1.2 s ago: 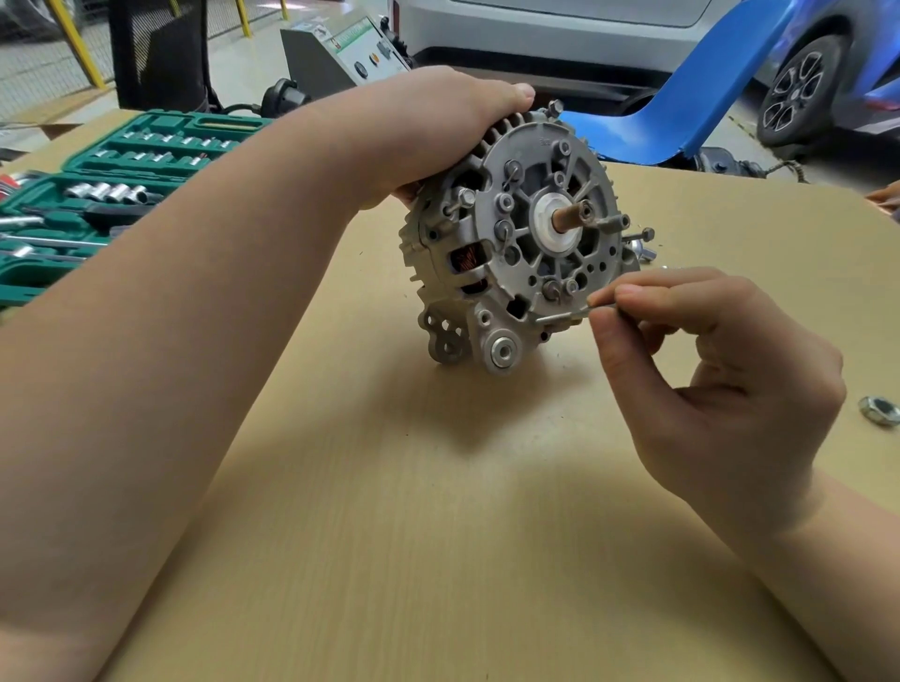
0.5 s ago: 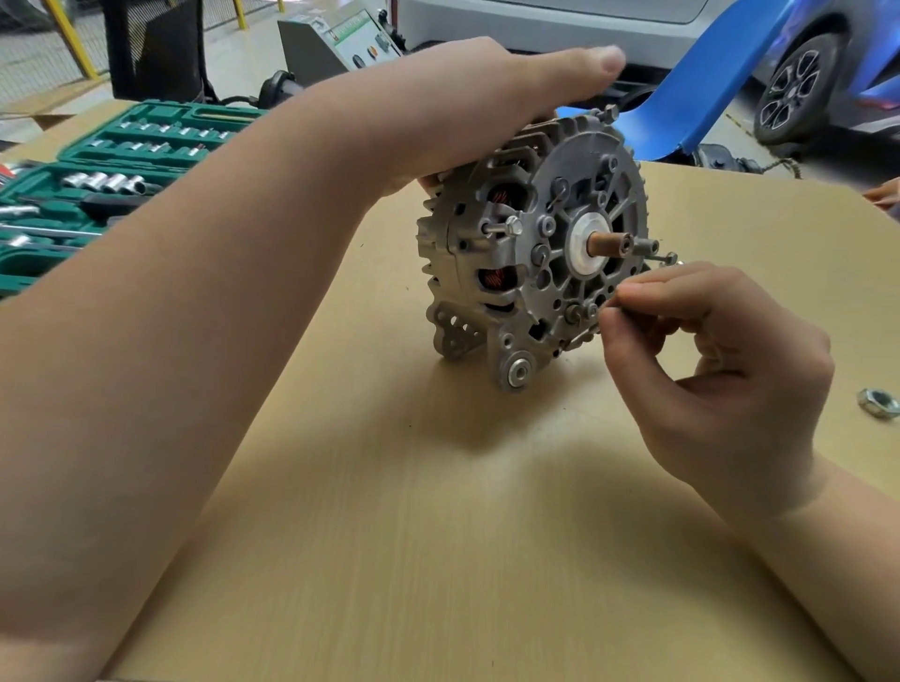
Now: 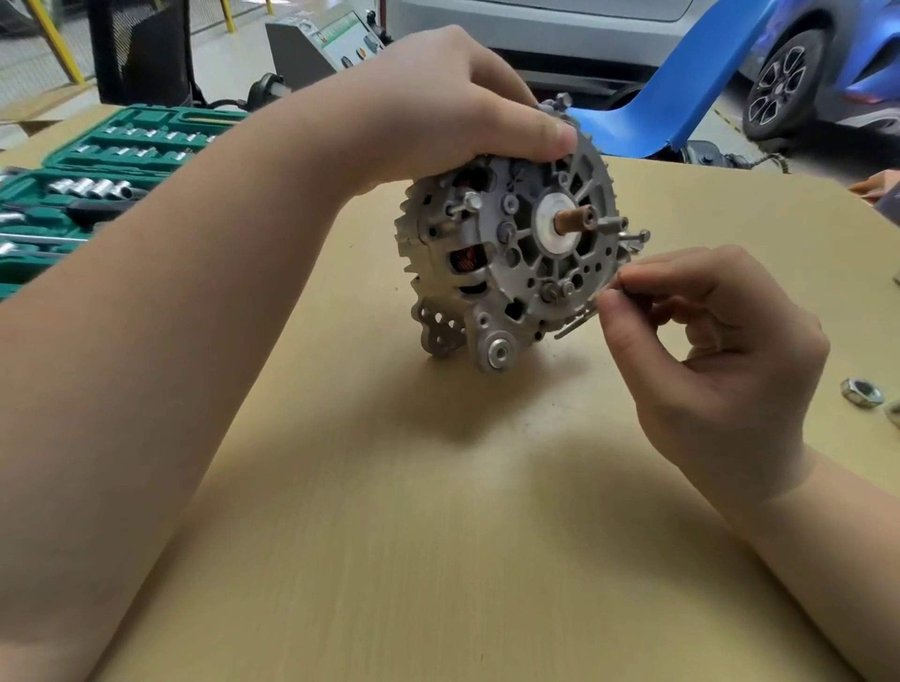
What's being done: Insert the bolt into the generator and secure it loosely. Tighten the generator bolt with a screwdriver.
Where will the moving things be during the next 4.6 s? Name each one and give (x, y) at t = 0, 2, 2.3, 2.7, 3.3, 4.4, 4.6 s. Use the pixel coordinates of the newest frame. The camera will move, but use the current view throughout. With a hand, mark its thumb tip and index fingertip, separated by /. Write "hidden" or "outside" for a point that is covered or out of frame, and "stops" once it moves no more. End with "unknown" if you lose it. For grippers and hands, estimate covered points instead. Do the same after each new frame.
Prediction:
silver metal generator (alternator): (513, 232) (505, 225) (512, 219) (512, 215) (504, 212) (515, 194) (515, 194)
long silver bolt: (581, 318) (526, 274) stops
small green-handled ratchet wrench: hidden hidden (627, 282) (627, 282) (646, 237) (661, 24) (684, 17)
small silver socket: hidden hidden (640, 242) (640, 242) hidden (524, 13) (516, 10)
left hand: (573, 127)/(542, 128) (502, 120)/(506, 160) (491, 105)/(503, 147) (468, 84)/(496, 133) (474, 108)/(492, 118) (529, 25)/(543, 2) (521, 8)/(528, 8)
right hand: (613, 296)/(627, 289) (593, 263)/(581, 226) (761, 198)/(747, 183) (640, 251)/(656, 257) (612, 195)/(618, 164) outside/(575, 13) outside/(588, 8)

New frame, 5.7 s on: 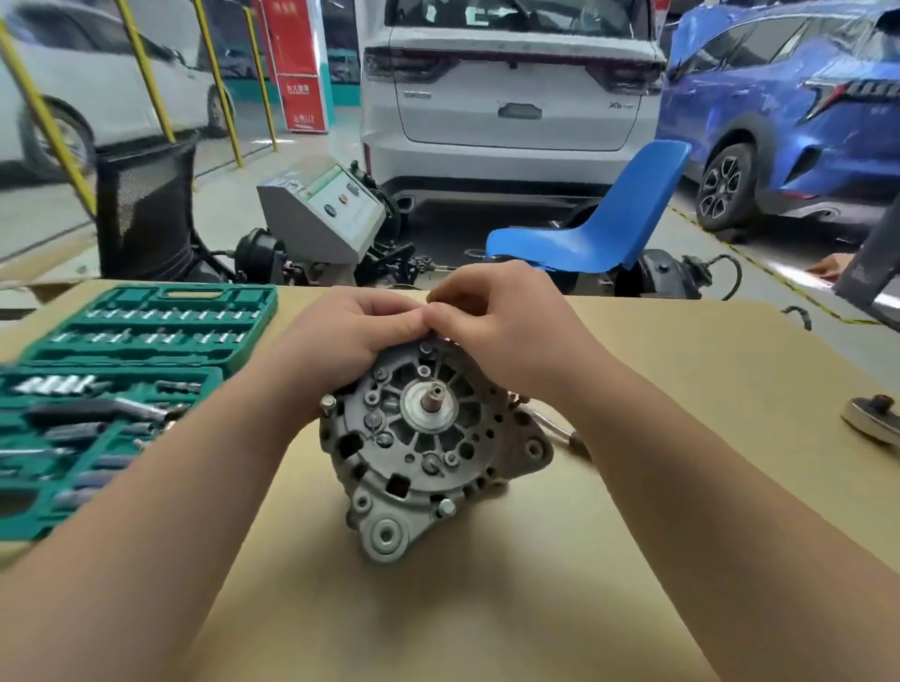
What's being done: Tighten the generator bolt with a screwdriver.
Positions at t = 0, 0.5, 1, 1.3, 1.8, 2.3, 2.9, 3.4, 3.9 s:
small silver socket: hidden hidden hidden hidden (421, 293) (386, 300) (382, 322) (385, 322) (422, 289)
black-handled socket screwdriver: (87, 412) (87, 412) (87, 412) (87, 412) (87, 412) (87, 412) (93, 406) (35, 358) (189, 122)
left hand: (431, 324)/(445, 326) (424, 326)/(433, 326) (413, 331)/(420, 321) (412, 332)/(420, 322) (392, 312)/(401, 308) (29, 423)/(74, 403) (67, 409)/(82, 394) (16, 376)/(22, 354) (151, 98)/(188, 98)
right hand: (422, 304)/(421, 305) (412, 303)/(408, 313) (411, 305)/(400, 304) (413, 310)/(404, 308) (428, 288)/(417, 282) (396, 297)/(364, 290) (390, 311)/(363, 303) (397, 310)/(370, 303) (424, 294)/(405, 270)

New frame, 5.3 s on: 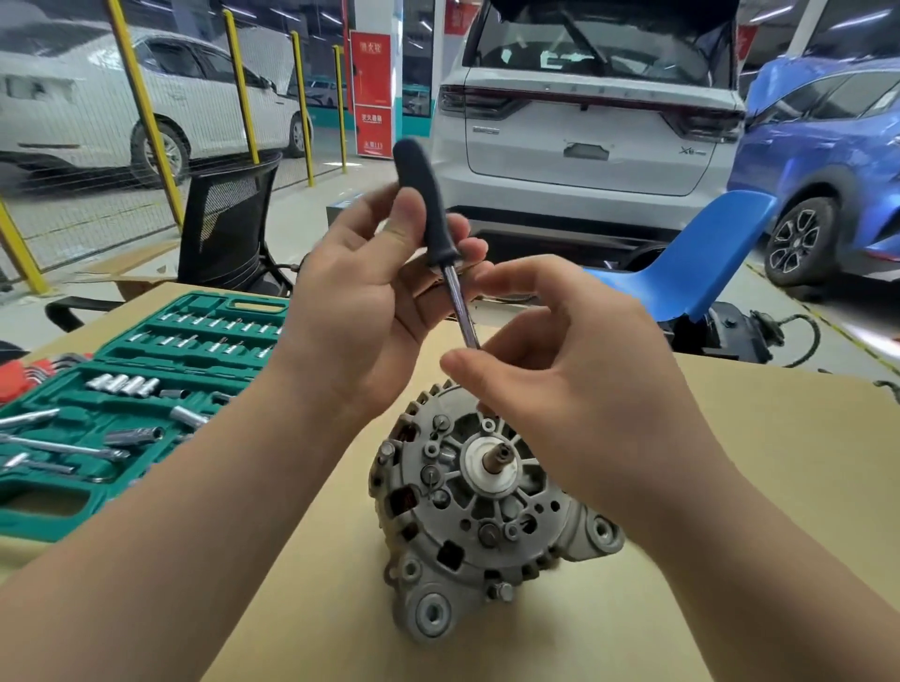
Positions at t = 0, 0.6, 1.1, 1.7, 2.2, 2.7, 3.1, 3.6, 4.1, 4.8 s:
black-handled socket screwdriver: (439, 239) (541, 256) (541, 269) (543, 259) (557, 262) (558, 278) (570, 277) (570, 270) (567, 275) (558, 274)
left hand: (413, 204)/(434, 197) (465, 349)/(480, 332) (497, 376)/(489, 349) (493, 372)/(498, 360) (491, 355)/(501, 345) (489, 359)/(496, 351) (505, 365)/(490, 350) (512, 364)/(505, 347) (503, 361)/(506, 335) (498, 358)/(512, 329)
right hand: (442, 355)/(464, 295) (490, 329)/(490, 304) (480, 336)/(492, 328) (543, 250)/(534, 173) (543, 257)/(590, 167) (577, 252)/(657, 146) (545, 246)/(618, 157) (550, 238)/(605, 165) (556, 236)/(598, 162) (552, 245)/(600, 162)

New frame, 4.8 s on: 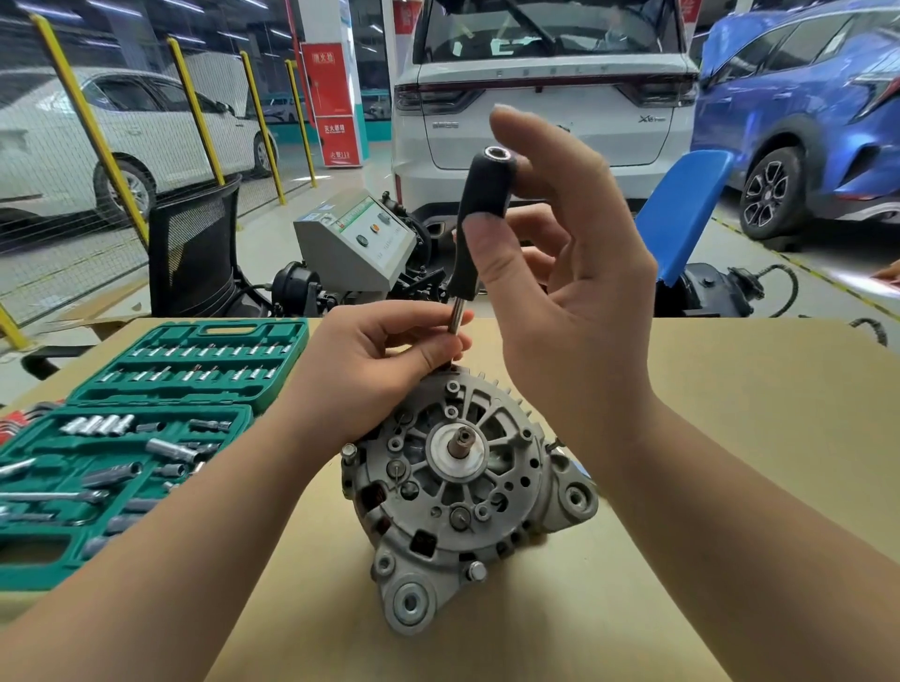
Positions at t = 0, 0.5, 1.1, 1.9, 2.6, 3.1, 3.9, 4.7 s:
left hand: (455, 345)/(464, 314) (454, 345)/(461, 315) (458, 349)/(460, 318) (450, 341)/(460, 312) (459, 349)/(456, 324) (459, 348)/(455, 330) (455, 346)/(459, 320) (447, 337)/(457, 320)
right hand: (478, 224)/(505, 135) (468, 236)/(496, 145) (471, 227)/(494, 147) (476, 240)/(495, 140) (459, 233)/(487, 149) (459, 226)/(500, 136) (458, 233)/(495, 134) (485, 236)/(505, 129)

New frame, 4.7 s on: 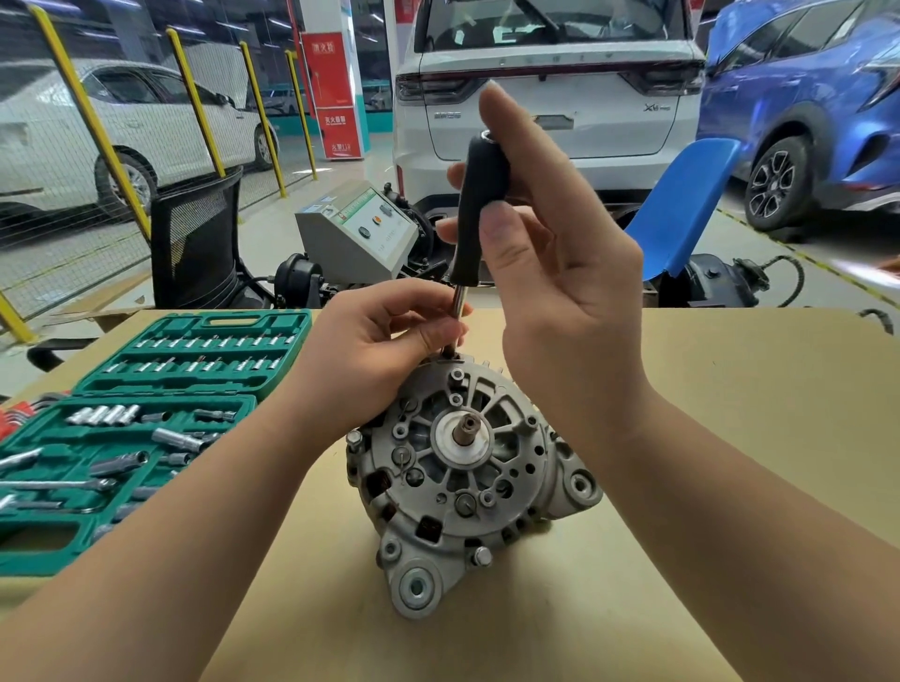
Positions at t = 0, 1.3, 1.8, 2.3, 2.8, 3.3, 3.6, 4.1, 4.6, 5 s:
left hand: (451, 325)/(461, 308) (470, 342)/(465, 313) (462, 341)/(464, 313) (466, 340)/(465, 313) (464, 336)/(457, 317) (462, 336)/(464, 313) (464, 336)/(469, 306) (465, 338)/(469, 308) (467, 337)/(463, 302) (449, 331)/(459, 311)
right hand: (490, 221)/(511, 111) (464, 216)/(496, 122) (460, 213)/(496, 126) (467, 209)/(496, 112) (475, 206)/(499, 113) (475, 207)/(502, 113) (464, 218)/(494, 129) (464, 211)/(494, 123) (465, 210)/(491, 121) (454, 220)/(479, 155)

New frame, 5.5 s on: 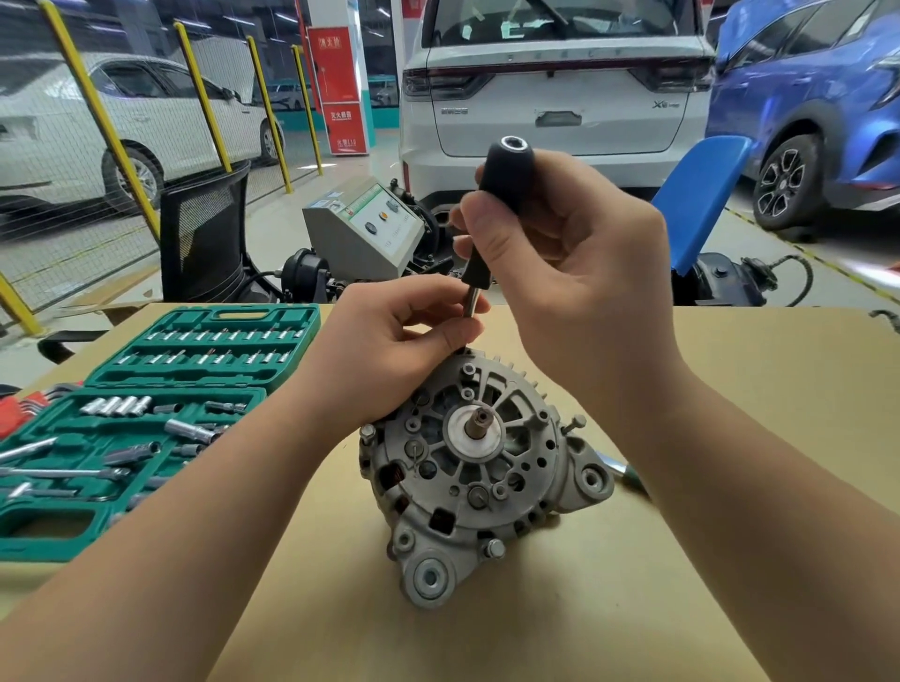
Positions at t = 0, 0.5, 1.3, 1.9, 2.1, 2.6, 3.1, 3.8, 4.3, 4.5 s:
small silver socket: hidden hidden hidden hidden (464, 342) (467, 345) (465, 345) (346, 425) (343, 415) (336, 415)
black-handled socket screwdriver: (488, 239) (458, 237) (459, 253) (470, 239) (466, 244) (458, 243) (474, 247) (377, 306) (391, 291) (386, 282)
left hand: (467, 325)/(477, 307) (471, 330)/(476, 321) (472, 336)/(482, 336) (485, 323)/(490, 301) (475, 310)/(475, 293) (475, 308)/(482, 293) (442, 343)/(473, 343) (320, 357)/(360, 367) (364, 418)/(364, 386) (359, 419)/(361, 390)
right hand: (482, 204)/(485, 200) (476, 214)/(461, 127) (460, 247)/(428, 194) (469, 230)/(447, 151) (459, 242)/(438, 158) (437, 222)/(436, 169) (462, 216)/(458, 149) (392, 281)/(355, 189) (373, 276)/(341, 173) (359, 276)/(330, 165)

